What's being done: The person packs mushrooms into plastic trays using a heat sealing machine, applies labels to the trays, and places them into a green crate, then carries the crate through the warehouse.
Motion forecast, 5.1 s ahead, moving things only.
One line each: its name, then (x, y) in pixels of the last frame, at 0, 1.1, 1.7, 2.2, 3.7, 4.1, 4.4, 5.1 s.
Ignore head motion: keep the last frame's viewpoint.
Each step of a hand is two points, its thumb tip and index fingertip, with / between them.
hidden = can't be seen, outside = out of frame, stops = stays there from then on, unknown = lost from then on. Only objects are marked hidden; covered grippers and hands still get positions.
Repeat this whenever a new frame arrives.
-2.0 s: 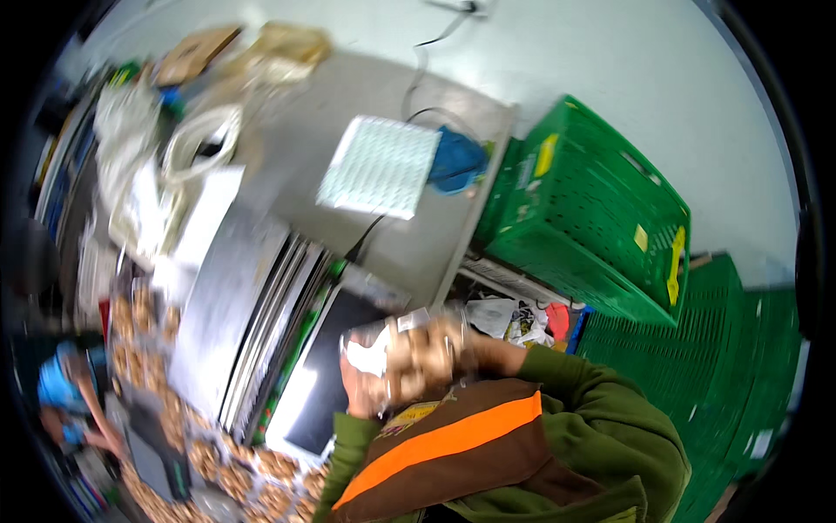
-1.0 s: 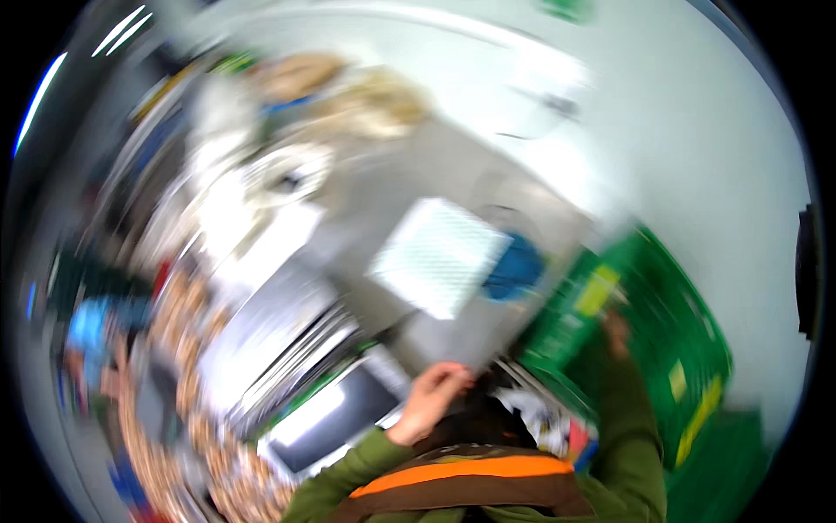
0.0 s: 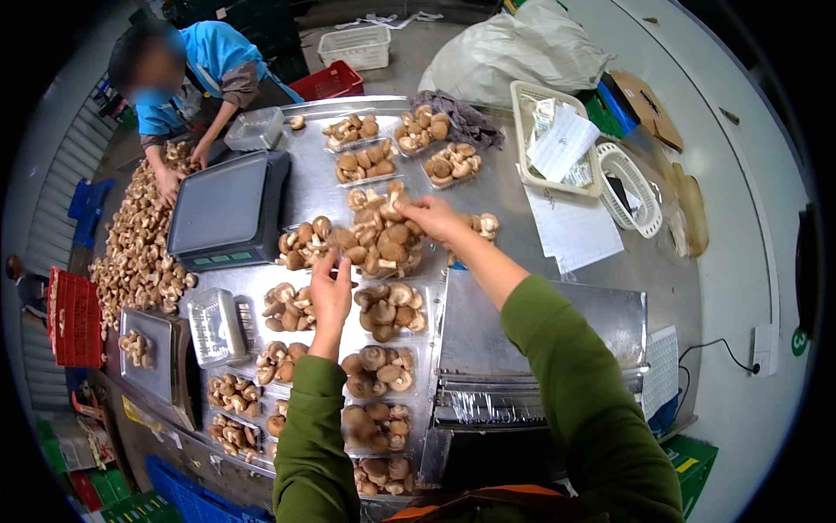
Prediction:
clear tray of mushrooms: (383, 241) (562, 354) (567, 347) (567, 347) (568, 478) outside (658, 503) (671, 486)
clear plastic wrapping film: (490, 407) (490, 407) (524, 386) (576, 319) hidden hidden hidden hidden
left hand: (347, 260)/(337, 249) (506, 343)/(495, 323) (469, 399)/(448, 398) (513, 305)/(530, 283) (578, 454)/(570, 456) (660, 507)/(655, 517) (671, 491)/(659, 490) (687, 498)/(693, 488)
right hand: (394, 205)/(409, 213) (580, 325)/(582, 319) (600, 389)/(606, 395) (695, 281)/(680, 290) (578, 481)/(571, 470) outside/(664, 520) (662, 511)/(658, 508) (696, 474)/(696, 472)

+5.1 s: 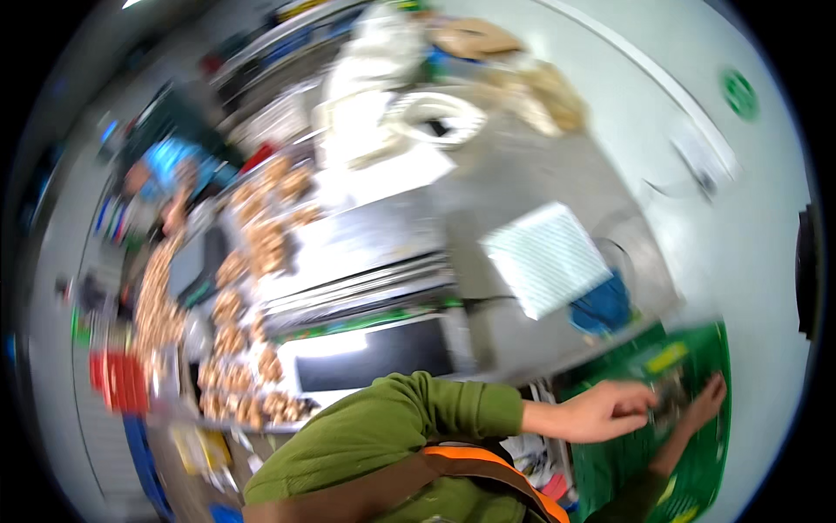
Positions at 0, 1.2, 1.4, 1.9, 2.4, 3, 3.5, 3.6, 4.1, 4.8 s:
clear tray of mushrooms: (268, 247) (268, 247) (268, 247) (268, 247) (291, 268) (353, 381) (406, 463) (442, 465) (678, 460) hidden
clear plastic wrapping film: hidden (360, 315) (358, 320) (327, 253) (345, 273) hidden hidden hidden hidden (357, 326)
left hand: (635, 417)/(647, 397) (275, 304)/(273, 310) (288, 317)/(283, 327) (244, 238)/(258, 237) (276, 282)/(286, 294) (309, 360)/(305, 377) (405, 398)/(425, 415) (440, 422)/(457, 442) (643, 439)/(643, 443) (304, 314)/(297, 306)
right hand: (710, 373)/(713, 371) (379, 280)/(399, 283) (383, 291)/(400, 296) (339, 183)/(336, 193) (352, 248)/(362, 256) (441, 376)/(450, 387) (435, 435)/(426, 430) (502, 458)/(498, 441) (682, 475)/(679, 470) (623, 270)/(625, 260)

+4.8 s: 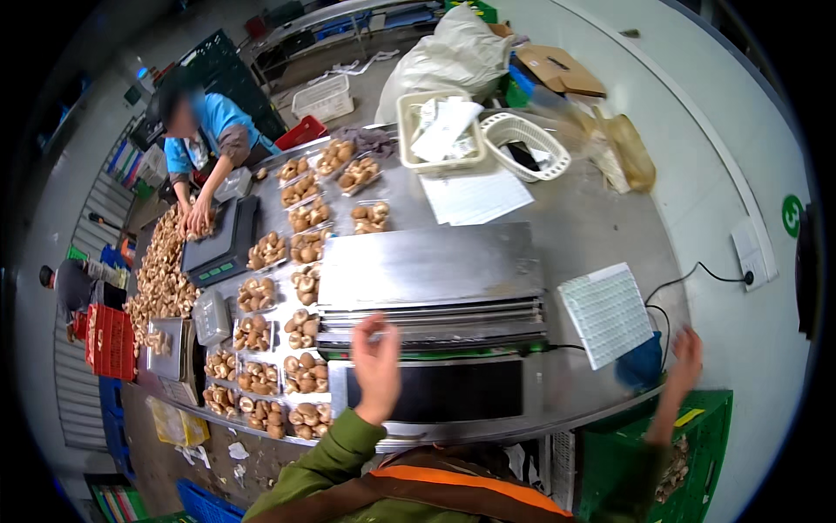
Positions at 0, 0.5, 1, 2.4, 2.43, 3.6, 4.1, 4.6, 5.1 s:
clear tray of mushrooms: (370, 217) (370, 217) (381, 195) (390, 274) (390, 274) (452, 415) outside (656, 520) hidden
clear plastic wrapping film: (438, 335) (438, 335) (438, 335) (394, 262) (400, 274) hidden hidden hidden hidden
left hand: (389, 338)/(378, 326) (327, 248)/(330, 246) (329, 222)/(331, 219) (324, 233)/(332, 235) (341, 236)/(345, 241) (396, 379)/(385, 391) (572, 500)/(571, 517) (662, 459)/(660, 463) (405, 329)/(400, 324)
right hand: (678, 338)/(679, 329) (402, 210)/(400, 207) (428, 192)/(431, 191) (441, 208)/(435, 218) (437, 216)/(433, 225) (523, 417)/(520, 428) outside/(595, 496) outside (718, 433)/(722, 430)

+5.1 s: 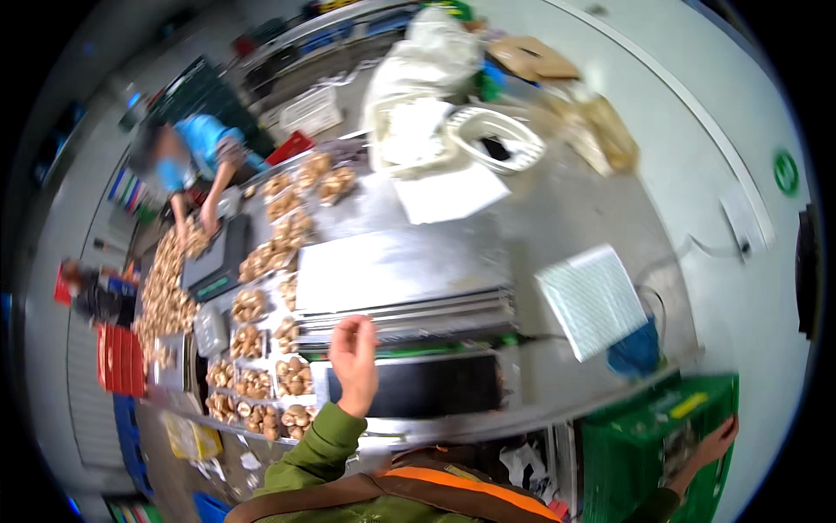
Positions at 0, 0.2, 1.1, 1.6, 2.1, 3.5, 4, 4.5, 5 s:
clear tray of mushrooms: hidden hidden hidden hidden hidden (674, 504) (674, 504) (678, 487) (686, 480)
clear tray of mushrooms: (290, 235) (290, 235) (355, 265) (368, 282) (368, 282) (453, 433) outside (691, 520) (681, 506)
clear plastic wrapping film: hidden (403, 347) (403, 347) (393, 340) (373, 268) hidden hidden hidden hidden
left hand: (369, 328)/(365, 324) (265, 304)/(264, 304) (306, 259)/(326, 270) (330, 329)/(323, 342) (309, 238)/(321, 240) (436, 396)/(437, 400) (625, 508)/(620, 508) (656, 496)/(678, 496) (658, 497)/(678, 497)
right hand: (729, 416)/(733, 413) (542, 229)/(541, 219) (399, 250)/(403, 247) (435, 315)/(453, 324) (404, 200)/(401, 211) (481, 437)/(465, 435) outside (681, 520)/outside (673, 519)/(659, 511)

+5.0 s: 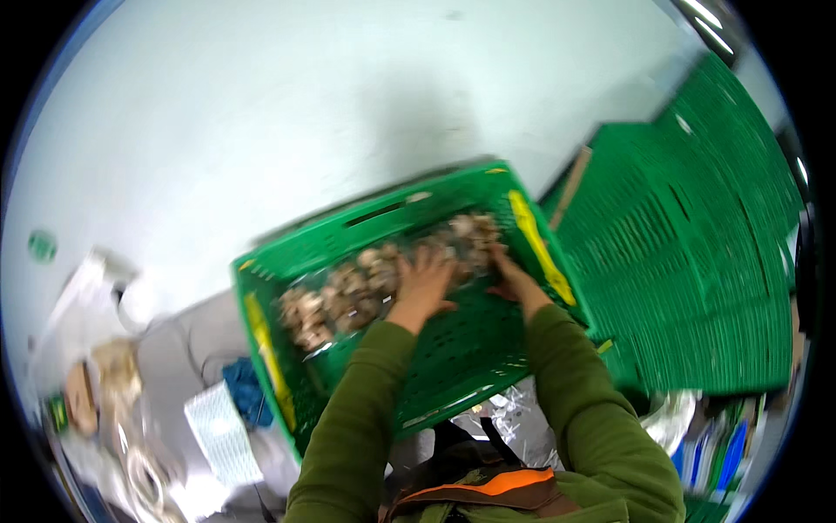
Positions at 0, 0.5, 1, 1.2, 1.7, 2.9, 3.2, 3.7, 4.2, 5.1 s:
clear tray of mushrooms: (428, 259) hidden hidden hidden hidden hidden hidden (453, 272) stops
clear tray of mushrooms: (475, 241) hidden hidden hidden hidden hidden hidden (492, 248) stops
clear tray of mushrooms: outside outside outside outside outside outside outside outside (332, 432) hidden
left hand: (450, 301)/(455, 263) outside outside outside outside outside outside outside (302, 512)/(325, 499) outside
right hand: (496, 244)/(487, 254) (209, 497)/(217, 497) outside outside outside outside outside outside (327, 426)/(329, 382) (176, 515)/(180, 514)

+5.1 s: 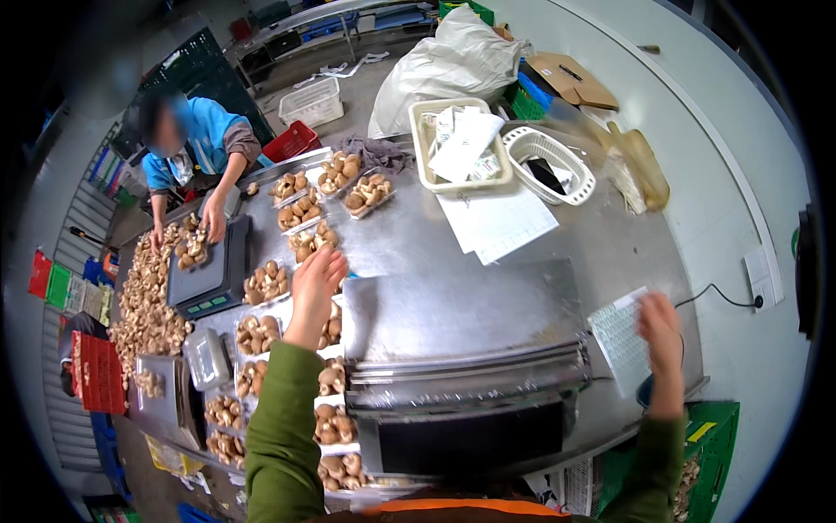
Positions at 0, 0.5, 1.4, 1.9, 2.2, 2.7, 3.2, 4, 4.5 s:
clear tray of mushrooms: (368, 194) (372, 196) (446, 324) (446, 324) (443, 332) (450, 435) (503, 451) (671, 509) (666, 474)
clear plastic wrapping film: (464, 390) (464, 390) (448, 385) (440, 292) (444, 332) hidden hidden hidden hidden
left hand: (323, 248)/(331, 247) (344, 192)/(349, 211) (370, 378)/(351, 384) (352, 262)/(373, 250) (399, 312)/(402, 312) (383, 420)/(380, 438) (483, 425)/(470, 431) (683, 470)/(679, 476) (579, 418)/(580, 419)
right hand: (645, 302)/(641, 308) (396, 188)/(396, 189) (528, 372)/(543, 371) (542, 229)/(531, 244) (489, 300)/(486, 308) (516, 428)/(511, 447) (550, 448)/(540, 443) (684, 505)/(679, 501) (673, 478)/(673, 478)

